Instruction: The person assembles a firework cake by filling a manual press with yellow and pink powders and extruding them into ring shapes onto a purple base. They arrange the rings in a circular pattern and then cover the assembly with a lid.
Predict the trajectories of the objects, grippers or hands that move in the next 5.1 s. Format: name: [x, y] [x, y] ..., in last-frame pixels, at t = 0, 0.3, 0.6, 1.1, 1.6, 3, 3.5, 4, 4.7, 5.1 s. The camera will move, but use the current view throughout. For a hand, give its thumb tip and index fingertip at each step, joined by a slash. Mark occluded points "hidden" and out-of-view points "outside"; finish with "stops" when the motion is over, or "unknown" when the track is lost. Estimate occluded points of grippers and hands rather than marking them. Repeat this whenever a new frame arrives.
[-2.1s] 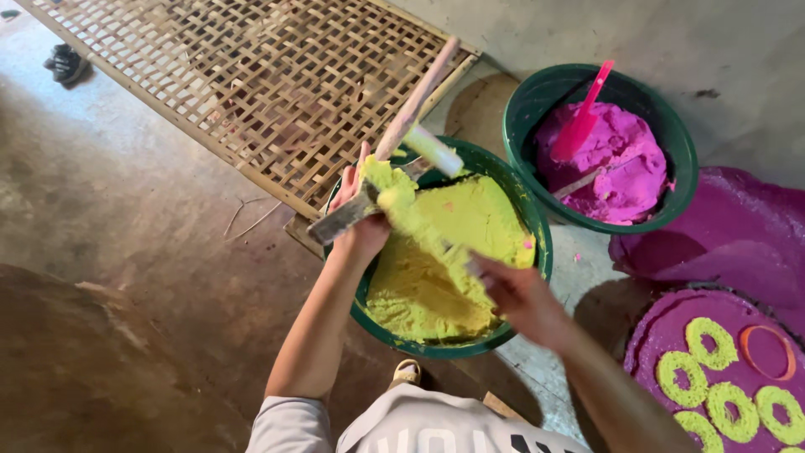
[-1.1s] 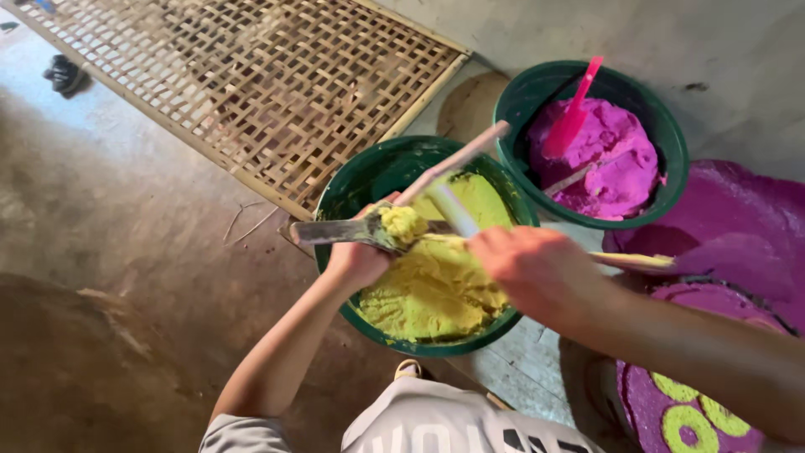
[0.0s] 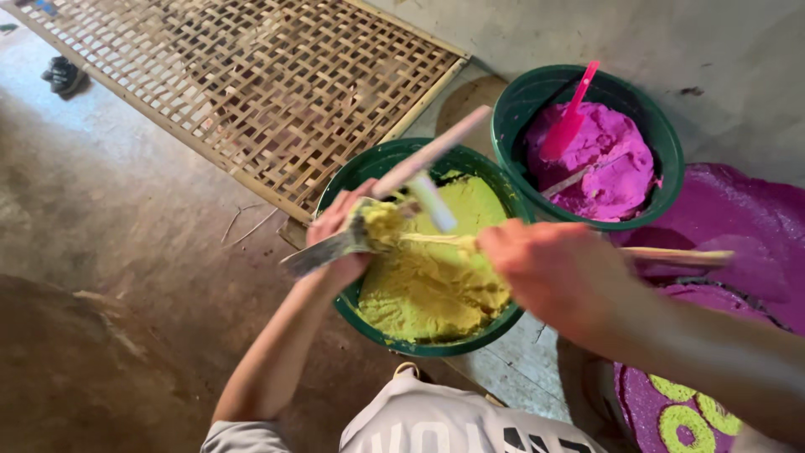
wooden press with brass nozzle, yellow-stained: [375, 216] [391, 225] [335, 200] [374, 185] [366, 170] hidden hidden outside outside outside
wooden spatula with yellow dough: [553, 250] [522, 264] [486, 220] [449, 212] [442, 253] [419, 280] stops
thin orange guide ring: [759, 351] [759, 351] [759, 351] [759, 351] [759, 351] [759, 351] [759, 351] [682, 408] [786, 420] [786, 420]
round purple mat with yellow dough rings: [698, 377] [698, 377] [698, 377] [698, 377] [698, 377] [702, 416] [732, 429] [751, 446] [728, 435] [728, 435]
round basket tray stacked with purple mats: [698, 370] [698, 370] [698, 370] [698, 370] [698, 370] [702, 406] [715, 413] [735, 425] [716, 415] [716, 415]
left hand: [389, 239]/[379, 186] [403, 234]/[397, 181] [355, 204]/[332, 162] [390, 198]/[360, 150] [385, 221]/[382, 198] [687, 301]/[680, 288] [635, 386]/[616, 351] outside/[727, 374] [757, 310]/[792, 322] [696, 295]/[716, 306]
right hand: [501, 258]/[497, 251] [460, 254]/[457, 242] [501, 248]/[480, 217] [463, 239]/[449, 220] [465, 262]/[459, 227] outside outside outside outside outside

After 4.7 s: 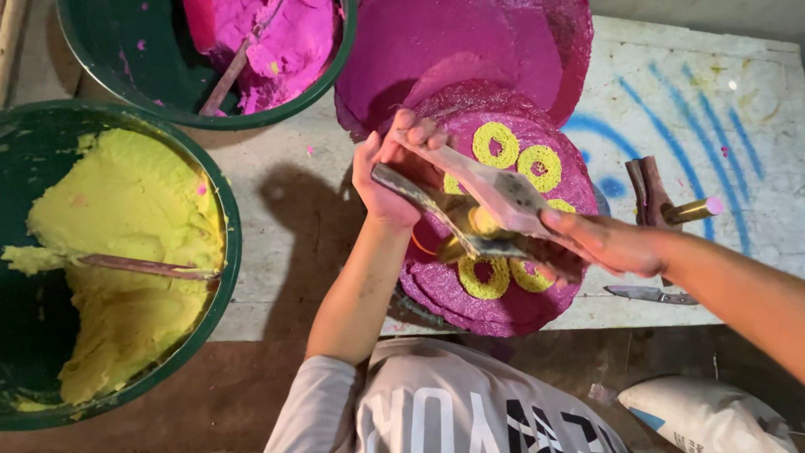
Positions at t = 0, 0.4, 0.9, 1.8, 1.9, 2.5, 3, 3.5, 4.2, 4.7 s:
wooden press with brass nozzle, yellow-stained: [493, 211] [447, 199] [468, 186] outside outside outside outside outside outside hidden
wooden press with brass nozzle, pink-stained: [659, 211] [659, 211] [659, 211] [659, 211] [659, 211] [659, 211] [691, 230] [488, 283] [330, 409] [34, 214]
thin orange guide ring: [434, 235] [434, 235] [434, 235] [440, 234] [442, 234] [315, 260] stops
left hand: [367, 135]/[402, 129] [332, 144]/[353, 145] [355, 120]/[376, 129] [449, 271]/[436, 189] [450, 272]/[440, 192] [344, 284]/[290, 241] [364, 262]/[329, 227] [495, 309]/[496, 249] [201, 368]/[212, 314] outside/[27, 275]
right hand: [549, 213]/[528, 259] [502, 213]/[518, 260] [506, 203]/[503, 219] [759, 299]/[690, 280] [764, 287]/[718, 279] [692, 265]/[744, 271] [696, 260]/[705, 259] [578, 329]/[558, 294] [440, 440]/[465, 400] outside

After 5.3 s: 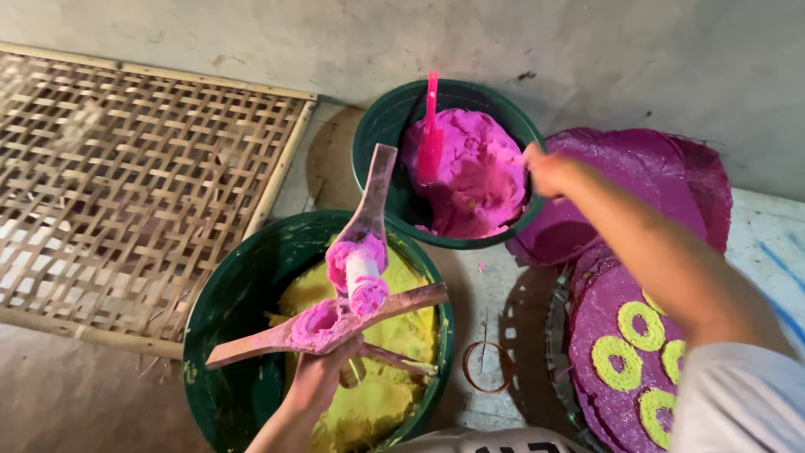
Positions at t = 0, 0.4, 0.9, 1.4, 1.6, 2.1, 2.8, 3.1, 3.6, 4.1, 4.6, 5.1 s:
wooden press with brass nozzle, pink-stained: [337, 302] [329, 306] [324, 305] [300, 284] [324, 225] [433, 223] [437, 241] [423, 213] [395, 186] [417, 166] [384, 122] [573, 339]
wooden spatula with pink dough: [495, 202] [503, 198] [490, 211] [491, 226] [526, 202] [475, 228] [474, 257] [503, 223] [510, 208] [483, 196] [485, 189] [494, 212]
left hand: [356, 339]/[353, 317] [348, 333]/[344, 314] [347, 329]/[342, 312] [329, 302]/[320, 280] [341, 224]/[328, 193] [452, 231]/[452, 206] [447, 261]/[435, 213] [441, 237]/[432, 186] [425, 193]/[410, 161] [433, 175]/[417, 136] [411, 166]/[407, 145] [589, 384]/[580, 350]
right hand: [529, 160]/[531, 148] [545, 185]/[526, 175] [525, 209]/[499, 206] [510, 225]/[492, 218] [559, 215]/[537, 202] [506, 235]/[482, 222] [534, 276]/[507, 247] [588, 242]/[544, 213] [572, 235]/[553, 212] [500, 232]/[491, 209] [522, 204]/[514, 182] [687, 362]/[704, 337]

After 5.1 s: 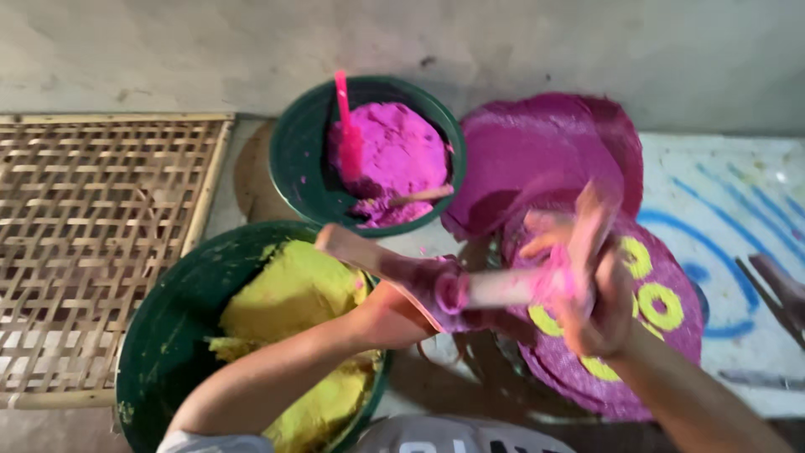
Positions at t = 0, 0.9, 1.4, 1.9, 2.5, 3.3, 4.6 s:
wooden press with brass nozzle, pink-stained: [465, 289] [711, 307] [654, 270] [661, 280] [703, 317] [646, 231] [724, 258]
left hand: [475, 326]/[467, 298] [633, 261]/[662, 198] [553, 208]/[575, 208] [579, 218]/[601, 211] [595, 250]/[617, 255] [557, 171]/[576, 176] [625, 195]/[657, 199]
right hand: [551, 285]/[557, 258] [781, 310]/[701, 337] [700, 280]/[650, 296] [696, 297]/[657, 312] [753, 334]/[738, 371] [686, 242]/[672, 275] [775, 273]/[728, 293]

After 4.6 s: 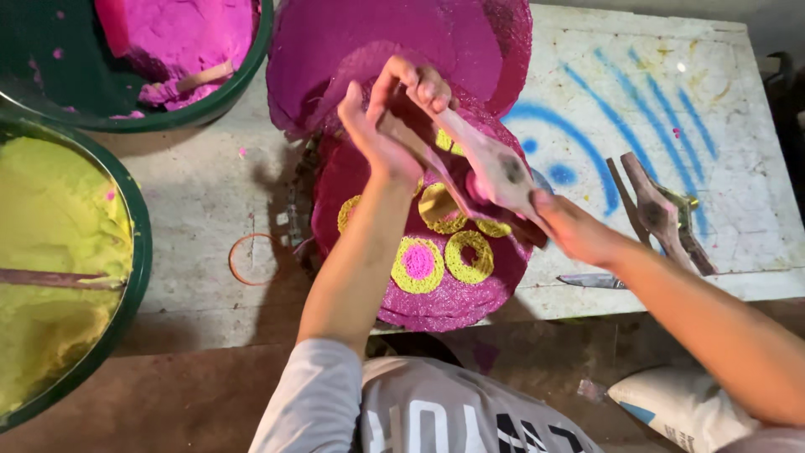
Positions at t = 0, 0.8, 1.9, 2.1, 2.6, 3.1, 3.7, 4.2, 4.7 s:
wooden press with brass nozzle, pink-stained: [491, 176] [524, 210] [544, 127] [521, 119] [484, 89] [456, 82] [211, 89] [246, 210] [203, 211]
left hand: [366, 84]/[411, 92] [429, 122]/[456, 141] [452, 16]/[474, 41] [430, 17]/[454, 41] outside outside/[388, 15] outside [261, 109]/[262, 142] [315, 174]/[319, 155]
right hand: [543, 195]/[515, 216] [566, 238]/[556, 270] [583, 148]/[573, 185] [557, 134]/[548, 151] [524, 106]/[509, 134] [491, 91]/[490, 110] [527, 151]/[515, 125] [581, 210]/[573, 206] [528, 249]/[533, 237]

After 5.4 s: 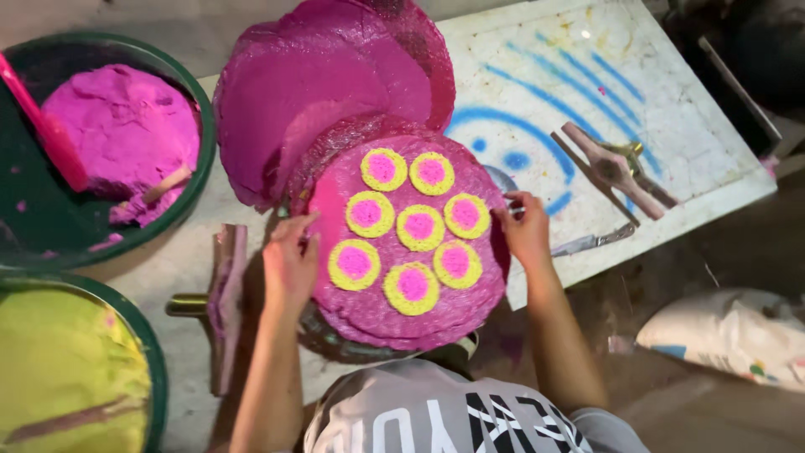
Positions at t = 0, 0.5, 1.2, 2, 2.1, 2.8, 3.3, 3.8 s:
round purple mat with yellow dough rings: [413, 235] [384, 236] [390, 241] [582, 80] [574, 79] [544, 57] stops
left hand: [318, 236]/[317, 212] [315, 250]/[314, 217] [341, 246]/[340, 220] [583, 40]/[588, 23] [578, 43]/[581, 28] [592, 139]/[590, 124] [576, 234]/[563, 215] [441, 372]/[436, 353]
right hand: [498, 209]/[505, 201] [492, 199]/[493, 183] [483, 158]/[486, 153] outside [693, 1]/outside [676, 102]/[670, 96] [576, 158]/[570, 156] [534, 215]/[531, 210]

